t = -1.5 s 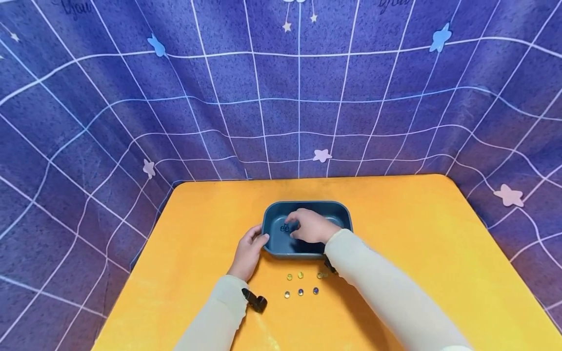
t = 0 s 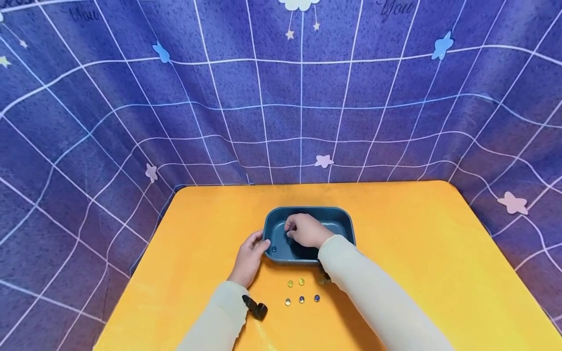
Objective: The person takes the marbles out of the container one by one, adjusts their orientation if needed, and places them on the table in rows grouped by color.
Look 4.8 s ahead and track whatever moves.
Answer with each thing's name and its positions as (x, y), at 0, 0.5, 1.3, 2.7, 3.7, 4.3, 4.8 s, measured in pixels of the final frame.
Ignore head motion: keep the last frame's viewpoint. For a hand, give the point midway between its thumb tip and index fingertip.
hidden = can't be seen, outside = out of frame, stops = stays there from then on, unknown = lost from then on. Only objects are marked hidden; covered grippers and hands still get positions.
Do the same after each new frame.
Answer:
blue glass marble: (287, 233) (294, 236) (308, 259) (327, 301) stops
right hand: (281, 233) (288, 237) (301, 260) (319, 302) (321, 303) (317, 267) (302, 242)

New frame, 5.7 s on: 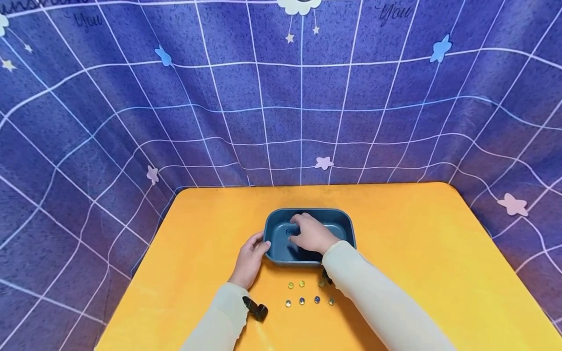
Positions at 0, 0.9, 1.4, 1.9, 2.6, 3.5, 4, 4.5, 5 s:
blue glass marble: (287, 231) (287, 231) (287, 236) (284, 236) (283, 229) (306, 258) (321, 266) (327, 283) (338, 290)
right hand: (284, 231) (279, 238) (280, 239) (278, 236) (277, 230) (299, 259) (313, 268) (319, 284) (330, 290)

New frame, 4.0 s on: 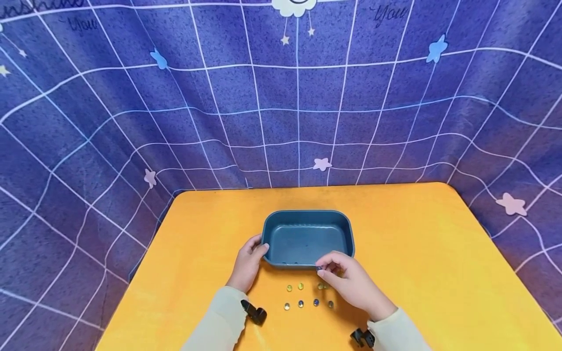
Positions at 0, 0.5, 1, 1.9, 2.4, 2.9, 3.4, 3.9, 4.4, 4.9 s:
blue glass marble: (319, 268) (326, 286) (336, 292) (354, 295) (345, 296) (345, 300) stops
right hand: (311, 270) (317, 286) (329, 293) (347, 295) (338, 297) (337, 302) (336, 301) (336, 302) (339, 292) (326, 256)

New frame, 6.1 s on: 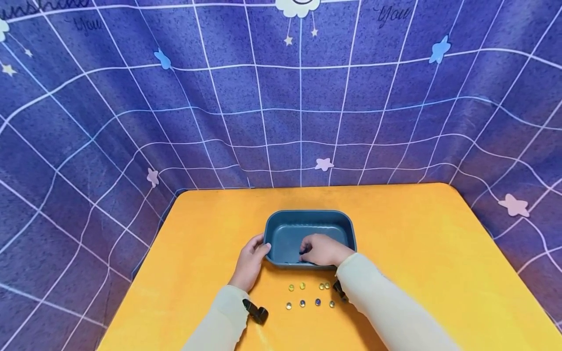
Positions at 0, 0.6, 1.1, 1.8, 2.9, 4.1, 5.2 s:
blue glass marble: hidden hidden hidden (275, 259) (284, 251) (335, 260) (351, 291)
right hand: (294, 256) (280, 261) (269, 261) (268, 258) (278, 252) (329, 261) (345, 292)

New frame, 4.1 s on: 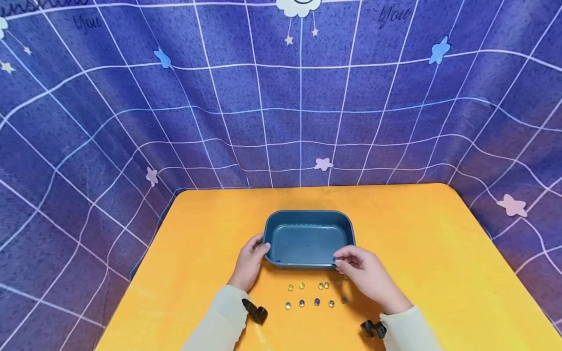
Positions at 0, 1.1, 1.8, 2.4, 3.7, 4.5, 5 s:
blue glass marble: (335, 259) (350, 290) (351, 298) (351, 300) (351, 300) hidden hidden
right hand: (329, 260) (344, 291) (343, 301) (344, 302) (314, 265) (287, 251) (282, 256)

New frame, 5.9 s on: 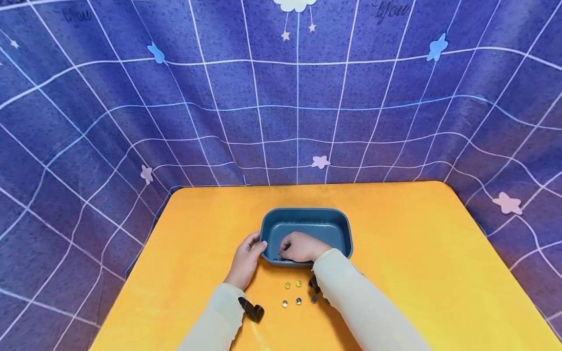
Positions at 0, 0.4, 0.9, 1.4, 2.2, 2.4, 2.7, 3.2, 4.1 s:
blue glass marble: (277, 259) (275, 258) (274, 257) (274, 258) (273, 248) (276, 245) (287, 247) (306, 256) (344, 275)
right hand: (274, 258) (270, 259) (269, 259) (268, 259) (266, 249) (269, 247) (280, 249) (300, 259) (337, 276)

